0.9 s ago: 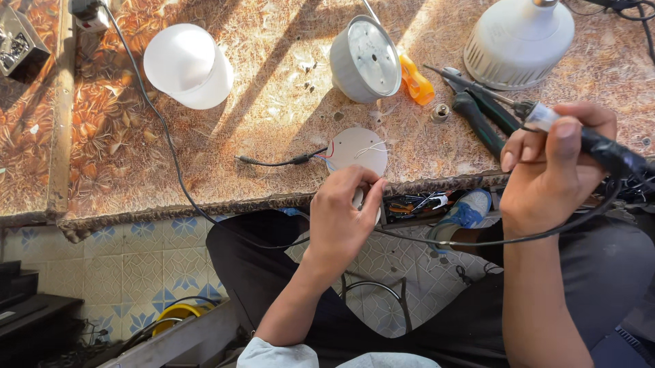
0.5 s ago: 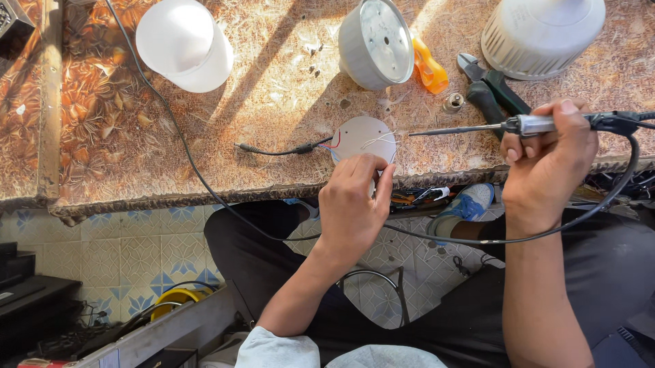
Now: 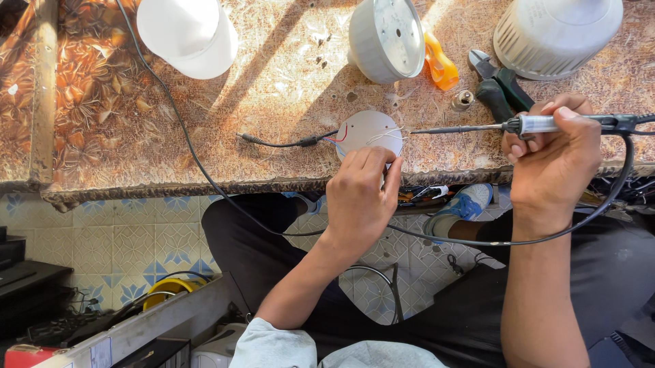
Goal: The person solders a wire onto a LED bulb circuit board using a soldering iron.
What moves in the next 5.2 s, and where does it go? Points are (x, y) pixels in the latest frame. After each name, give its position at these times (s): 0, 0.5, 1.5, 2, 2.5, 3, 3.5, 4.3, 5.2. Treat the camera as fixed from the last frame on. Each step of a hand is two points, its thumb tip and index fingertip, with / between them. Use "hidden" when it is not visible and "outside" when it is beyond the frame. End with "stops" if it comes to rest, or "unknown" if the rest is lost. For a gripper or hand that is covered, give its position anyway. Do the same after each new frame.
soldering iron with black cord: (534, 125) (535, 123) (531, 124) (531, 123) (531, 114) (546, 114) (538, 121) (526, 122) (526, 125)
right hand: (558, 115)/(557, 115) (557, 110)/(553, 123) (553, 109)/(550, 124) (553, 109)/(548, 126) (563, 101)/(538, 111) (583, 101)/(551, 115) (562, 101)/(559, 113) (546, 99)/(538, 118) (548, 106)/(547, 111)

